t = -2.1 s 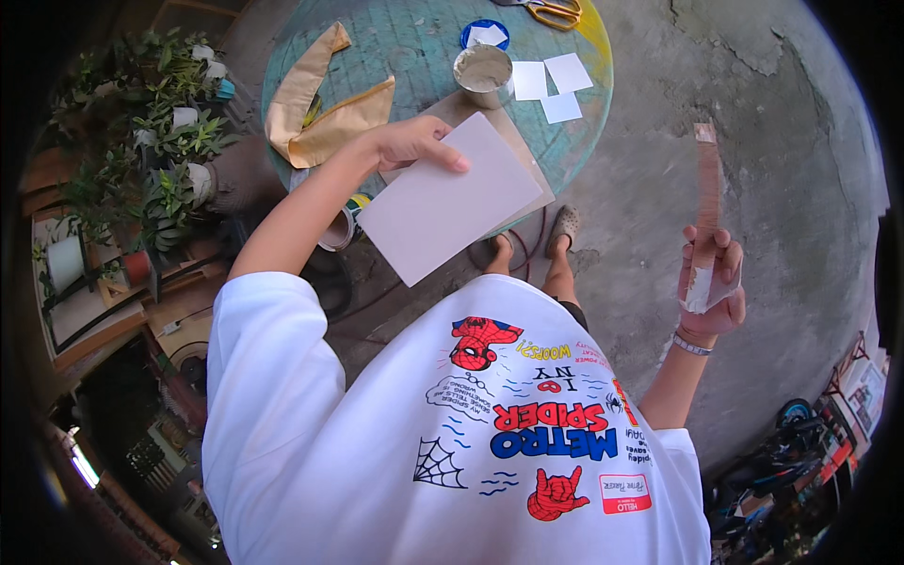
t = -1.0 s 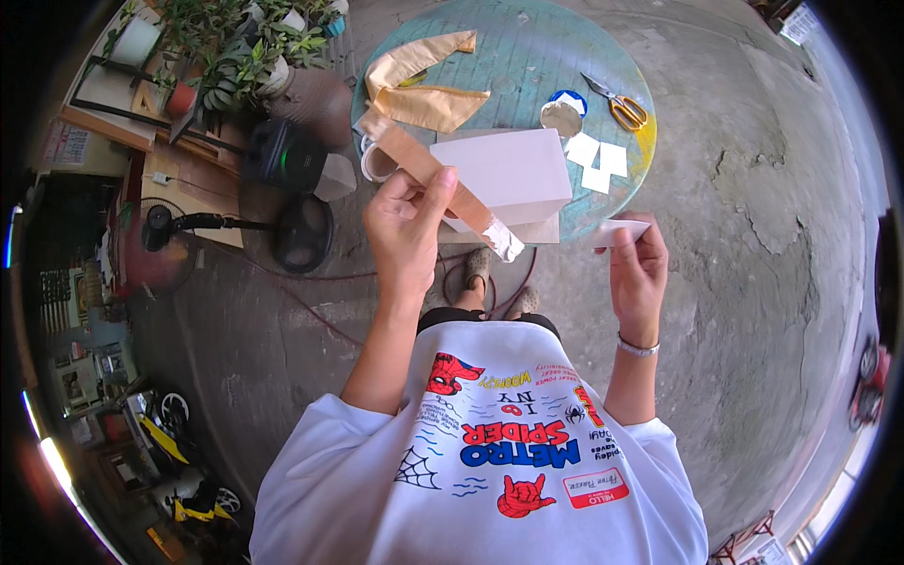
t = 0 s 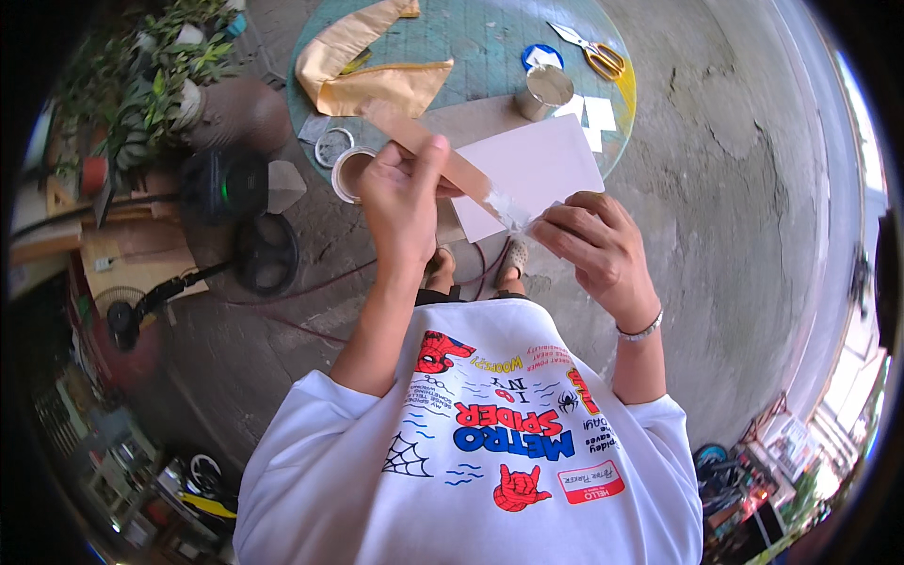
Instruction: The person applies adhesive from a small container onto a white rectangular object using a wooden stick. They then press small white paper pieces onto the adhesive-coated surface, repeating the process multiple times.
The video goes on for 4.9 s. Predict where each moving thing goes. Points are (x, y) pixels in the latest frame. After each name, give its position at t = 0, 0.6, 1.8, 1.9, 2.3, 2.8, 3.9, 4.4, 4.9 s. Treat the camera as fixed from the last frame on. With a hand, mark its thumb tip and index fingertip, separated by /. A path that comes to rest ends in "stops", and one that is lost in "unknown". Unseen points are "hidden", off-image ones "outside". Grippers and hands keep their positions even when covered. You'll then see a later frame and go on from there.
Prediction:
flat wooden stick: (445, 164) (372, 113) (541, 157) (538, 163) (540, 165) (543, 162) (540, 162) stops
small white scraper card: (531, 226) (613, 248) (603, 200) (602, 200) (609, 210) (574, 215) (582, 207) (574, 209) (565, 219)
left hand: (437, 135)/(441, 140) (358, 128)/(366, 93) (540, 175)/(548, 156) (538, 172)/(547, 165) stops
right hand: (559, 248)/(539, 229) (617, 250)/(611, 239) (600, 225)/(599, 200) (599, 224)/(597, 200) (613, 230)/(611, 205) (582, 235)/(581, 203) (578, 241)/(576, 207) (577, 239)/(576, 203) (565, 245)/(561, 211)

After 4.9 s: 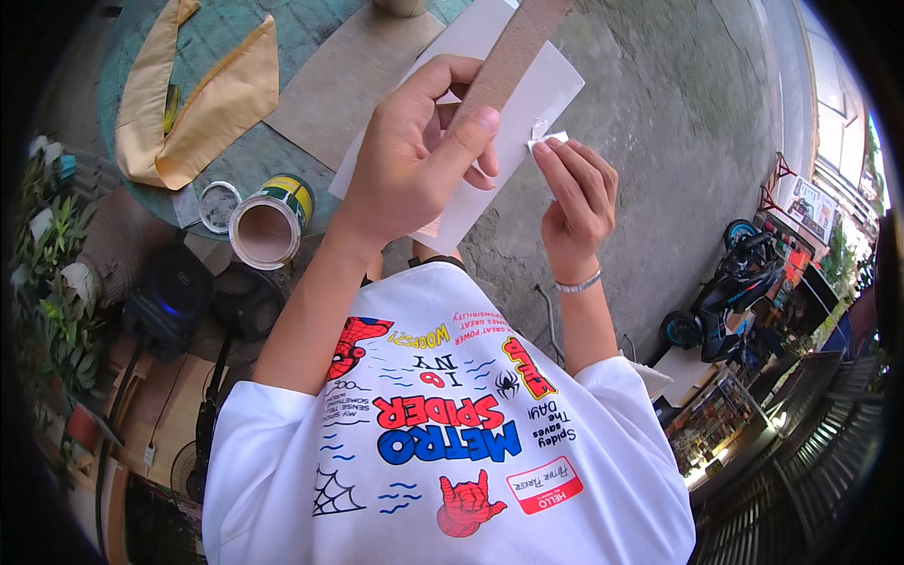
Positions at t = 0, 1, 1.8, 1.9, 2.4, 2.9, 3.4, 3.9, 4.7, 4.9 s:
small white scraper card: (547, 143) (562, 179) (540, 197) (538, 158) (500, 205) (491, 198) (472, 222) (459, 239) (468, 221) (446, 256)
right hand: (561, 174)/(541, 140) (572, 194)/(560, 160) (541, 207)/(525, 175) (547, 197)/(535, 164) (498, 239)/(487, 214) (505, 220)/(497, 190) (472, 259)/(464, 235) (471, 255)/(462, 225) (477, 255)/(471, 226) (454, 278)/(443, 251)

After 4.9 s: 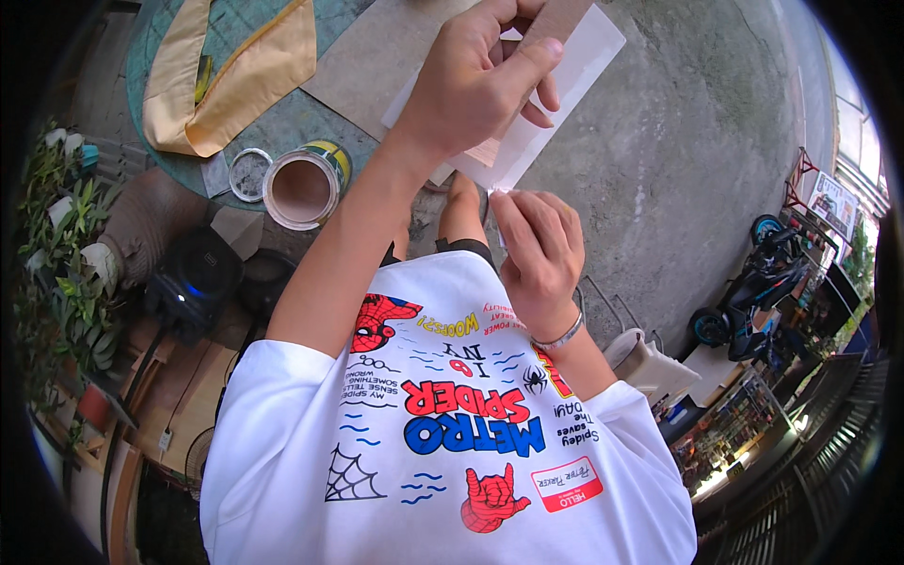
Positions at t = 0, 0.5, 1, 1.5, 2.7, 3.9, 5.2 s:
flat wooden stick: (528, 52) (526, 52) (528, 52) (522, 58) (523, 62) (523, 61) (342, 2)
small white scraper card: (499, 205) (511, 219) (505, 222) (496, 177) (480, 218) (493, 187) (595, 185)
left hand: (560, 44)/(564, 33) (561, 44)/(565, 33) (560, 46)/(564, 35) (559, 44)/(561, 32) (559, 46)/(561, 28) (555, 48)/(560, 34) (377, 3)/(379, 5)
right hand: (505, 231)/(497, 196) (514, 232)/(506, 202) (500, 238)/(492, 209) (504, 226)/(493, 195) (493, 241)/(486, 206) (511, 228)/(489, 202) (602, 188)/(593, 171)

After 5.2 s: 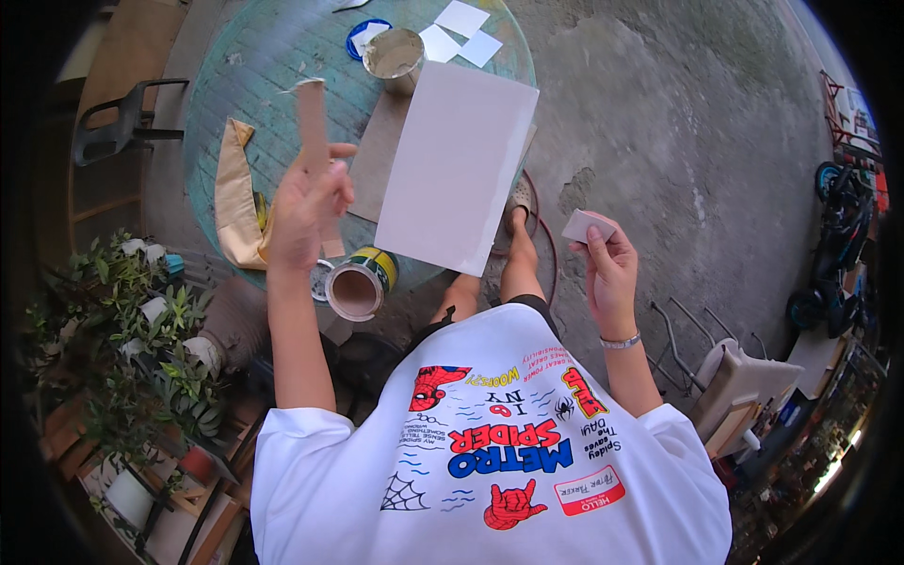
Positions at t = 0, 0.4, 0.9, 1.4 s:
white rectangular board: (456, 165) (456, 165) (471, 172) (346, 181)
flat wooden stick: (319, 169) (369, 150) (386, 149) (225, 215)
small white scraper card: (588, 229) (608, 229) (615, 237) (649, 205)
left hand: (340, 164)/(347, 158) (398, 151)/(399, 156) (422, 172)/(418, 157) (275, 229)/(287, 176)
right hand: (594, 230)/(584, 215) (615, 229)/(607, 215) (622, 237)/(616, 223) (656, 203)/(648, 190)

